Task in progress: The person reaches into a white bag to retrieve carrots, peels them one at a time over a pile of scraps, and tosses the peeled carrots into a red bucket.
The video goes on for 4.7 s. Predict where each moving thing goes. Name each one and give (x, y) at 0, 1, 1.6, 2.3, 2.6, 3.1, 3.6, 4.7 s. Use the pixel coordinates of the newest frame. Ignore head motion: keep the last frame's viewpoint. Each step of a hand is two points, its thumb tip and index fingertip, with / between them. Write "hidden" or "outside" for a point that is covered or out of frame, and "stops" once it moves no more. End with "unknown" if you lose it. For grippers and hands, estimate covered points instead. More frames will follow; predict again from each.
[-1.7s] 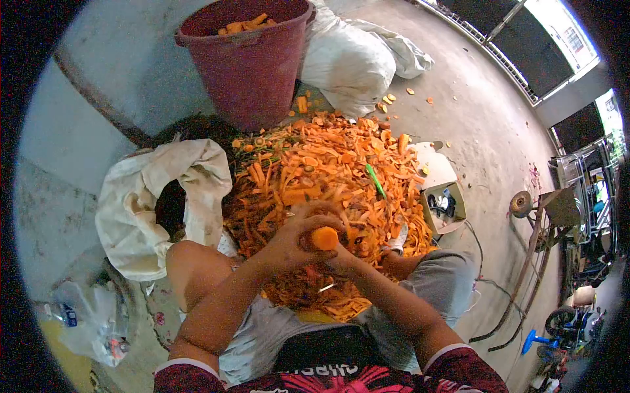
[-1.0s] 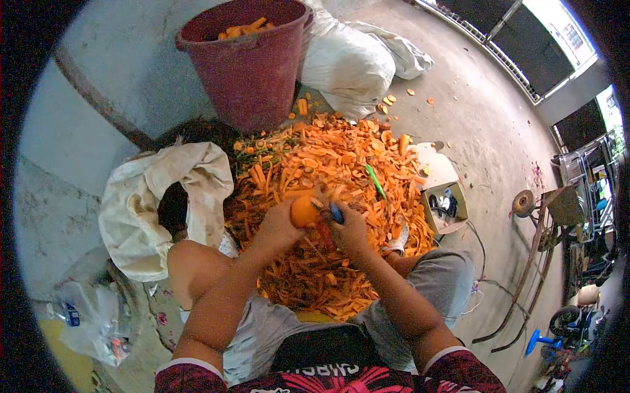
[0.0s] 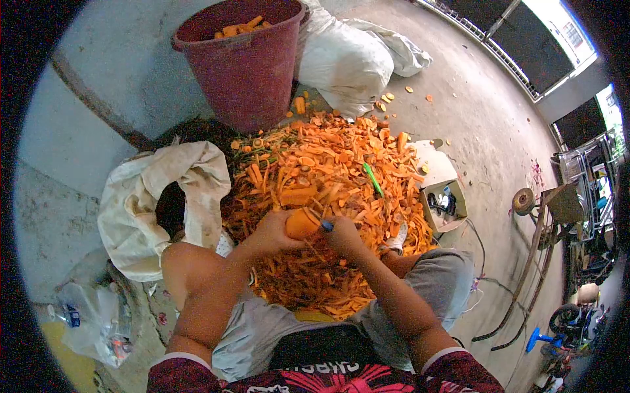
short thick peeled carrot: (302, 223) (255, 1) hidden hidden hidden hidden hidden hidden
dirty brownish carrot: hidden hidden hidden hidden hidden (139, 193) (305, 211) (335, 237)
blue-handled knife: (322, 222) (321, 237) (448, 232) (428, 215) (419, 213) (427, 206) (399, 150) (414, 159)
red perforated peeler: hidden hidden (414, 262) (407, 245) (398, 244) (398, 234) (360, 181) (388, 167)
left hand: (306, 244)/(306, 218) (168, 57)/(168, 33) (192, 241)/(192, 237) (190, 207)/(189, 205) (192, 216)/(190, 214) (124, 178)/(137, 176) (300, 177)/(315, 186) (335, 218)/(345, 235)
right hand: (320, 229)/(325, 231) (326, 248)/(336, 247) (418, 232)/(417, 239) (410, 223)/(410, 233) (402, 222)/(400, 232) (406, 209)/(402, 215) (371, 157)/(362, 159) (401, 153)/(397, 161)

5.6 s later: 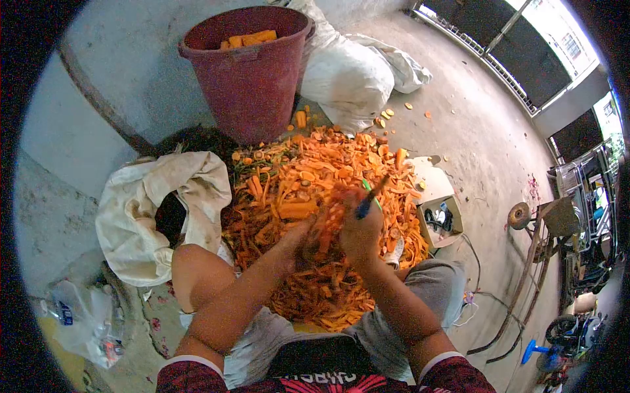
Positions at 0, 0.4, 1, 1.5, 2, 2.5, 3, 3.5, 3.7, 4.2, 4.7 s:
dirty brownish carrot: (318, 239) (331, 254) (334, 254) (324, 255) (318, 250) (320, 252) (324, 251) (330, 253) (319, 248) (333, 254) (328, 256)
blue-handled knife: (370, 198) (414, 179) (414, 178) (381, 190) (359, 207) (358, 209) (428, 178) (397, 186) (410, 179) (414, 183) (395, 188)
red perforated peeler: (333, 220) (386, 186) (386, 185) (352, 201) (325, 225) (328, 225) (387, 192) (367, 199) (369, 197) (387, 190) (364, 199)
left hand: (316, 212)/(332, 227) (326, 234)/(338, 247) (328, 226)/(340, 239) (329, 225)/(343, 243) (317, 212)/(336, 227) (320, 215)/(337, 231) (326, 228)/(342, 243) (330, 232)/(343, 244) (325, 222)/(339, 235) (330, 233)/(342, 247) (328, 235)/(341, 249)
right hand: (350, 193)/(349, 197) (403, 170)/(395, 175) (401, 172)/(395, 180) (368, 186)/(369, 187) (343, 201)/(343, 206) (345, 201)/(345, 203) (406, 177)/(401, 176) (386, 178)/(385, 187) (386, 179)/(383, 185) (402, 177)/(399, 181) (384, 179)/(384, 186)

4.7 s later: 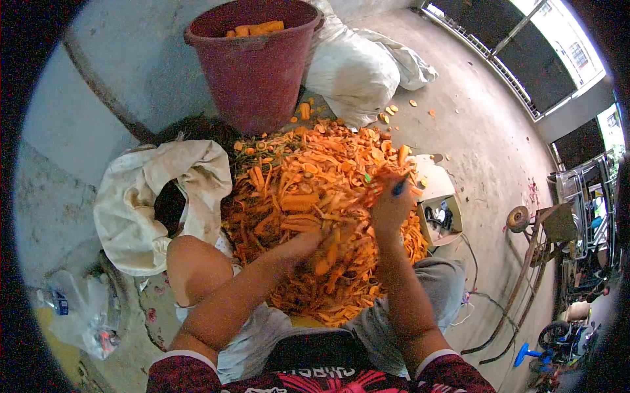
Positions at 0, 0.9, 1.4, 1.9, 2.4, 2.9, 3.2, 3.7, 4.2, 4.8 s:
dirty brownish carrot: (331, 250) (323, 229) (335, 244) (325, 242) (316, 244) (321, 237) (317, 238) (318, 243) (329, 217) (322, 219)
blue-handled knife: (402, 184) (411, 179) (420, 182) (362, 202) (352, 212) (416, 176) (353, 206) (362, 202) (421, 177) (349, 229)
red perforated peeler: (370, 194) (363, 199) (391, 186) (332, 219) (324, 222) (371, 194) (325, 220) (326, 224) (392, 195) (346, 252)
left hand: (332, 228)/(345, 243) (317, 208)/(331, 217) (330, 221)/(344, 238) (329, 225)/(343, 236) (325, 216)/(339, 229) (322, 217)/(336, 230) (321, 214)/(335, 226) (320, 214)/(334, 221) (333, 228)/(329, 217) (332, 233)/(322, 212)
right hand: (391, 175)/(391, 181) (388, 172)/(377, 178) (406, 172)/(404, 175) (356, 189)/(356, 192) (339, 199)/(342, 194) (394, 175)/(394, 173) (344, 196)/(345, 194) (346, 195)/(346, 192) (399, 177)/(398, 182) (348, 239)/(353, 234)

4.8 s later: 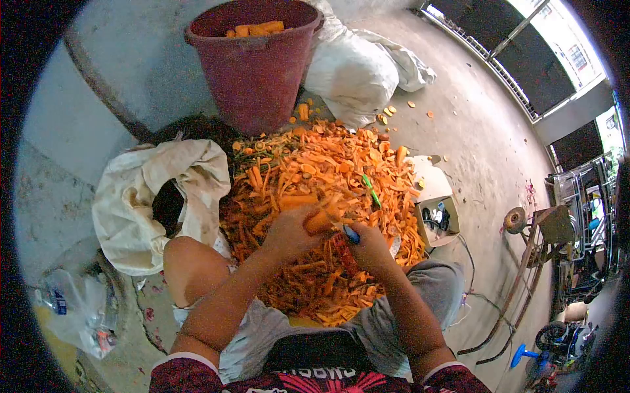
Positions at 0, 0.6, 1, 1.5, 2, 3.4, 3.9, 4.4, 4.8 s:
dirty brownish carrot: (321, 220) (335, 241) (322, 212) (315, 213) (311, 252) hidden hidden hidden hidden
long orange carrot: hidden hidden hidden hidden hidden hidden hidden (160, 194) (206, 160)
blue-handled knife: (348, 230) (325, 202) (348, 211) (334, 221) (328, 235) (322, 245) (328, 243) (327, 238) (344, 225)
red perforated peeler: (345, 253) (338, 244) (334, 239) hidden hidden hidden hidden hidden hidden
left hand: (331, 234)/(321, 213) (338, 256)/(341, 231) (319, 228)/(315, 204) (314, 227)/(314, 207) (303, 266)/(312, 248) (186, 228)/(184, 229) (172, 228)/(168, 221) (140, 190)/(144, 186) (187, 127)/(209, 133)
right hand: (347, 239)/(351, 235) (318, 246)/(314, 237) (334, 220)/(335, 209) (339, 234)/(342, 228) (331, 243)/(337, 245) (322, 254)/(321, 244) (326, 251)/(326, 239) (322, 246)/(325, 239) (331, 229)/(333, 228)

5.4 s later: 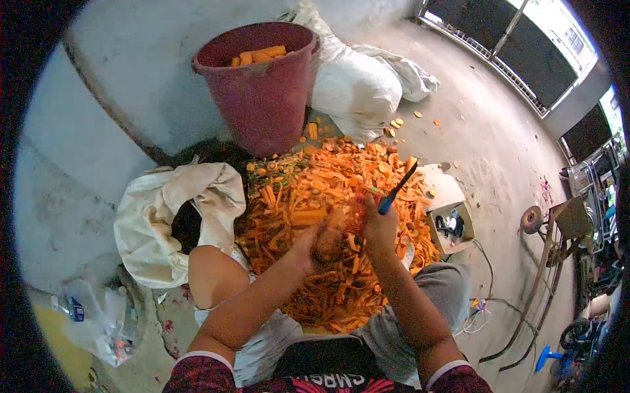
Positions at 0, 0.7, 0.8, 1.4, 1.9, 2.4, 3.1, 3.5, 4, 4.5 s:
long orange carrot: (333, 234) (333, 248) (334, 250) (328, 251) (320, 251) (326, 246) (323, 242) (334, 256) (325, 254) (322, 252)
blue-handled knife: (396, 191) (389, 184) (422, 183) (378, 202) (355, 216) (409, 187) (406, 187) (391, 193) (354, 218) (377, 203)
red perforated peeler: (354, 216) (364, 206) (400, 188) (349, 218) (331, 225) (367, 207) (366, 206) (365, 206) (329, 230) (340, 221)
left hand: (322, 221)/(339, 227) (334, 229)/(345, 237) (333, 229)/(344, 239) (334, 232)/(345, 238) (326, 225)/(338, 234) (324, 228)/(336, 237) (323, 221)/(334, 227) (335, 236)/(345, 248) (334, 232)/(343, 243) (326, 228)/(336, 237)
right hand: (368, 197)/(366, 203) (386, 184)/(390, 187) (414, 179)/(414, 182) (367, 194)/(372, 193) (344, 208)/(347, 202) (384, 187)/(383, 185) (381, 188)/(383, 183) (381, 190)/(384, 189) (346, 210)/(349, 208) (356, 200)/(360, 195)

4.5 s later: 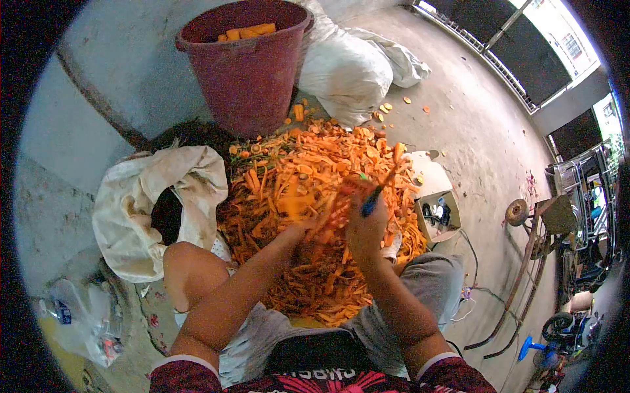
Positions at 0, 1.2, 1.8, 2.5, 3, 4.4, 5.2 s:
long orange carrot: (314, 244) (332, 247) (333, 250) (323, 230) (331, 245) (336, 244) (321, 217)
blue-handled knife: (377, 194) (428, 182) (426, 182) (409, 185) (431, 178) (420, 187) (347, 224)
red perforated peeler: (336, 212) (399, 188) (397, 186) (364, 203) (392, 188) (399, 183) (348, 249)
left hand: (318, 218)/(328, 227) (327, 233)/(338, 246) (331, 235)/(342, 247) (328, 222)/(341, 236) (330, 230)/(343, 249) (335, 225)/(344, 234) (319, 233)/(316, 210)
right hand: (355, 190)/(358, 184) (415, 175)/(416, 176) (412, 175)/(411, 176) (381, 184)/(384, 180) (408, 176)/(408, 177) (417, 177)/(417, 177) (341, 234)/(345, 224)

